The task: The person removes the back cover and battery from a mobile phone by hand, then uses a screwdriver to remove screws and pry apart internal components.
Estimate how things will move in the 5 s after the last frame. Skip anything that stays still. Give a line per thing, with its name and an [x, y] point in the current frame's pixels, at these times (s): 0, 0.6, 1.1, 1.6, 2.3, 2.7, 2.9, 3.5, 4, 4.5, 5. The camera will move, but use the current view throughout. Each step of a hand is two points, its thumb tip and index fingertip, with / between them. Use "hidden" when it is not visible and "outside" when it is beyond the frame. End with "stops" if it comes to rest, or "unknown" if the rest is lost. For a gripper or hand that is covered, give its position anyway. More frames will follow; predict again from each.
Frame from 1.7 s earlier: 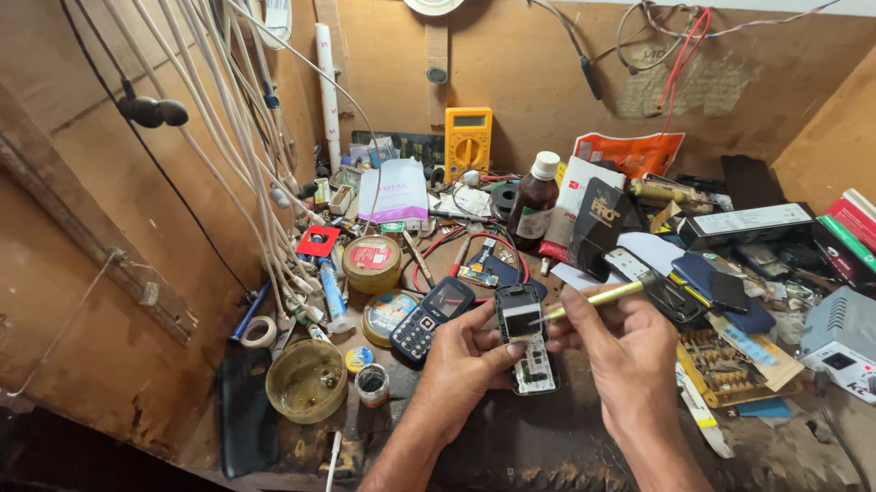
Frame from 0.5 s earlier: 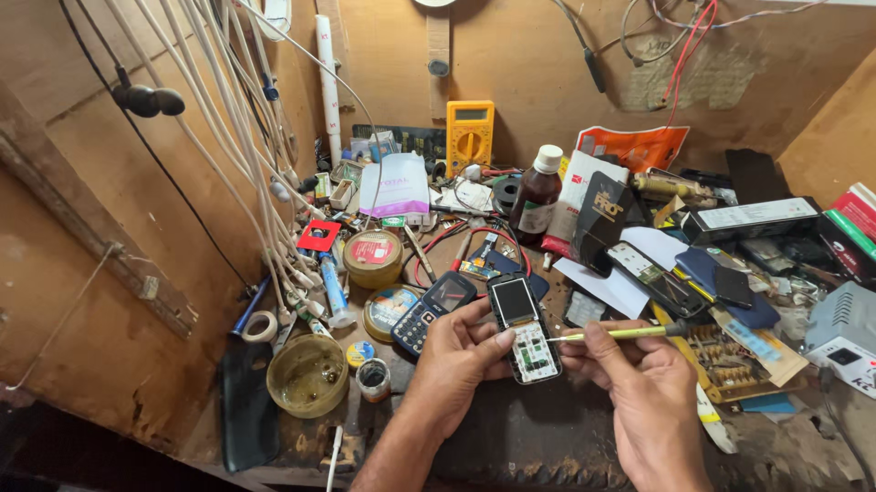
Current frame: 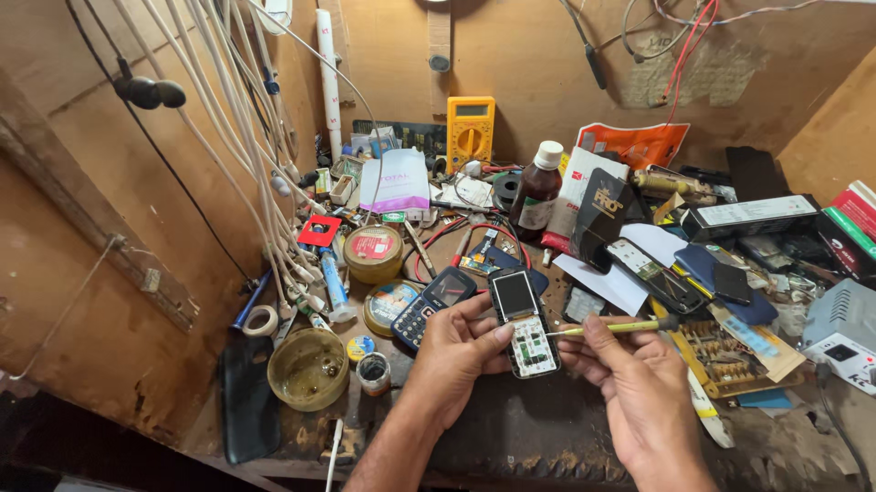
yellow-green screwdriver: [616, 328] [612, 318] [646, 313] [607, 357] [571, 407] [586, 386] [589, 387] [636, 323] [651, 326] [628, 325] [622, 321]
phone circuit board with screen: [524, 327] [530, 320] [526, 317] [514, 311] [514, 308] [517, 304] [519, 309] [503, 312] [524, 339] stops
black phone housing frame: [523, 324] [529, 318] [521, 315] [510, 314] [505, 314] [506, 311] [512, 311] [505, 311] [529, 340] stops
left hand: [511, 327]/[517, 293] [514, 312]/[532, 289] [511, 314]/[524, 281] [516, 320]/[525, 287] [517, 323]/[521, 298] [517, 326]/[521, 295] [511, 316]/[527, 300] [529, 309]/[515, 292] [532, 371]/[521, 307] [544, 366]/[529, 310] [544, 367]/[528, 315]
right hand: [595, 321]/[585, 323] [601, 314]/[588, 318] [617, 309]/[604, 306] [563, 347]/[564, 334] [539, 355]/[549, 351] [551, 350]/[562, 340] [546, 358]/[560, 346] [608, 317]/[600, 312] [625, 318]/[619, 314] [596, 321]/[592, 318] [591, 317]/[586, 317]

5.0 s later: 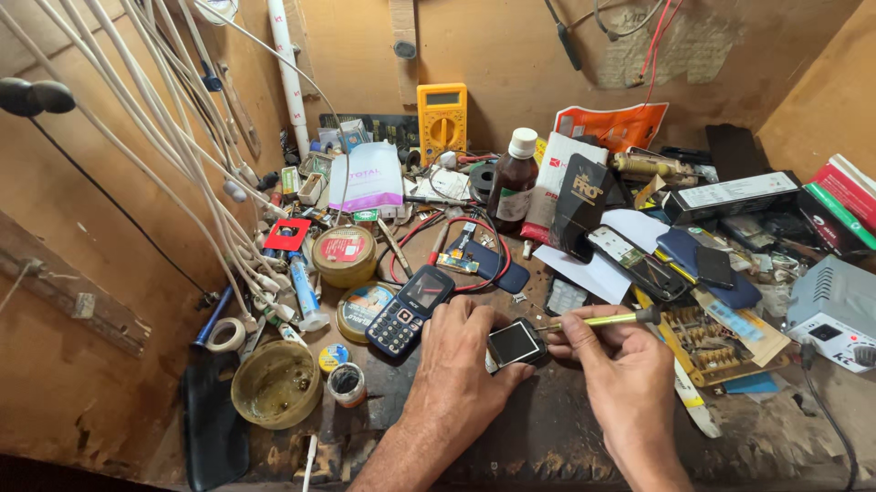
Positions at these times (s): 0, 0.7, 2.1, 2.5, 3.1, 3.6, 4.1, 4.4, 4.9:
yellow-green screwdriver: [602, 320] [605, 316] [600, 311] [604, 305] [623, 338] [611, 339] [598, 329] [596, 314] [593, 308]
black phone housing frame: [512, 348] [511, 349] [514, 351] [516, 347] [538, 354] [537, 353] stops
left hand: [523, 375]/[504, 321] [528, 374]/[512, 322] [536, 373]/[516, 322] [543, 365]/[522, 315] [548, 380]/[519, 325] [538, 378]/[513, 332] [536, 386]/[510, 337] stops
right hand: [571, 318]/[565, 317] [575, 314]/[574, 314] [570, 311]/[567, 314] [576, 303]/[570, 304] [587, 339]/[586, 326] [579, 339]/[580, 336] [567, 332]/[570, 334] [568, 318]/[565, 321] [567, 315]/[562, 319]

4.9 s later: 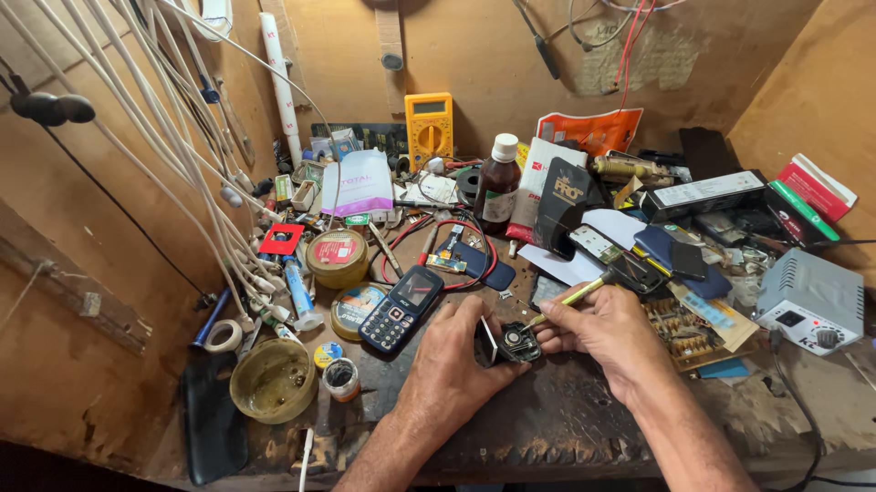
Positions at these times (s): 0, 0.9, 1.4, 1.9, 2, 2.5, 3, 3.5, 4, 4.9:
yellow-green screwdriver: [571, 298] [589, 304] [555, 328] [571, 320] [576, 324] [553, 345] [535, 349] [531, 367] [541, 341] [545, 323]
phone circuit board with screen: [485, 344] [483, 344] [491, 345] [487, 351] [484, 348] [469, 322] [466, 331] [463, 340] [475, 346] [478, 342]
black phone housing frame: [512, 343] [510, 344] [499, 346] [495, 352] [492, 349] [486, 323] [483, 325] [479, 320] stops
left hand: [518, 370]/[488, 329] [519, 370]/[486, 322] [515, 370]/[494, 320] [497, 380]/[481, 309] [497, 371]/[476, 303] [474, 305]/[495, 301] [463, 307]/[490, 297] [452, 314]/[475, 285] [468, 323]/[477, 284] [464, 315]/[478, 280]
right hand: [547, 305]/[543, 309] [561, 305]/[560, 304] [524, 326]/[529, 340] [532, 321]/[544, 330] [537, 320]/[546, 330] [503, 357]/[515, 339] [486, 374]/[515, 318] [500, 375]/[503, 347] [505, 351]/[508, 321] [510, 340]/[510, 324]

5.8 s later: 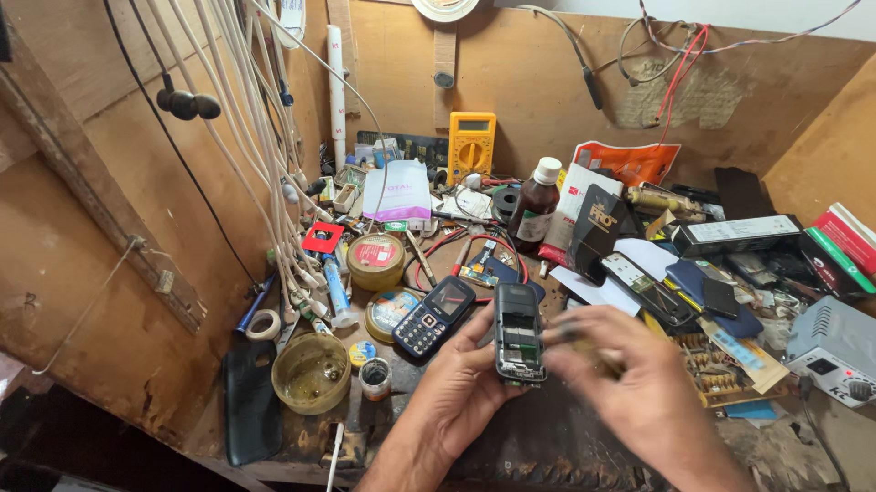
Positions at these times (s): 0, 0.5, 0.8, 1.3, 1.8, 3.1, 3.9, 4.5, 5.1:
yellow-green screwdriver: [591, 351] [597, 371] [591, 369] [597, 370] [612, 370] [573, 359] [570, 365] [581, 349] [601, 305]
phone circuit board with screen: [519, 344] [516, 340] [518, 341] [519, 341] [517, 339] [495, 391] [493, 379] [497, 380] [512, 369]
black phone housing frame: [519, 332] [517, 331] [520, 331] [520, 332] [518, 330] [523, 374] [517, 366] [530, 355] [550, 337]
left hand: [511, 339]/[517, 299] [512, 335]/[522, 302] [515, 333]/[525, 305] [517, 337]/[525, 305] [513, 333]/[523, 305] [530, 349]/[538, 363] [518, 347]/[533, 360] [513, 346]/[529, 359] [517, 348]/[526, 359]
right hand: [559, 366]/[557, 343] [558, 371]/[551, 369] [549, 368]/[543, 364] [558, 373]/[552, 378] [577, 366]/[569, 370] [550, 390]/[520, 322] [553, 386]/[526, 320] [556, 371]/[534, 322] [573, 302]/[567, 305]

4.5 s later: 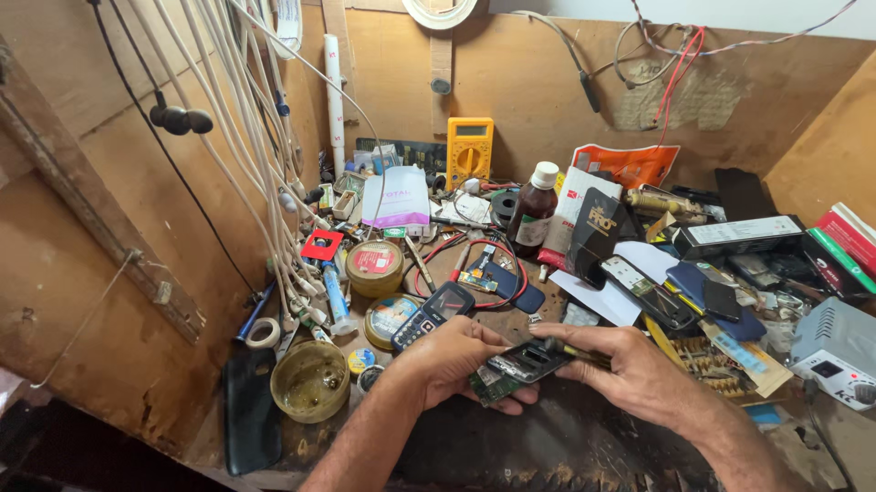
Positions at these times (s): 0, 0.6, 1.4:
yellow-green screwdriver: [580, 354] [600, 309] [598, 324]
phone circuit board with screen: [497, 387] [511, 375] [493, 337]
black phone housing frame: [530, 361] [550, 343] [567, 322]
left hand: [512, 352]/[528, 365] [516, 354]/[525, 365] [479, 311]/[504, 320]
right hand: [555, 377]/[533, 328] [572, 307]/[566, 310] [562, 344]/[576, 288]

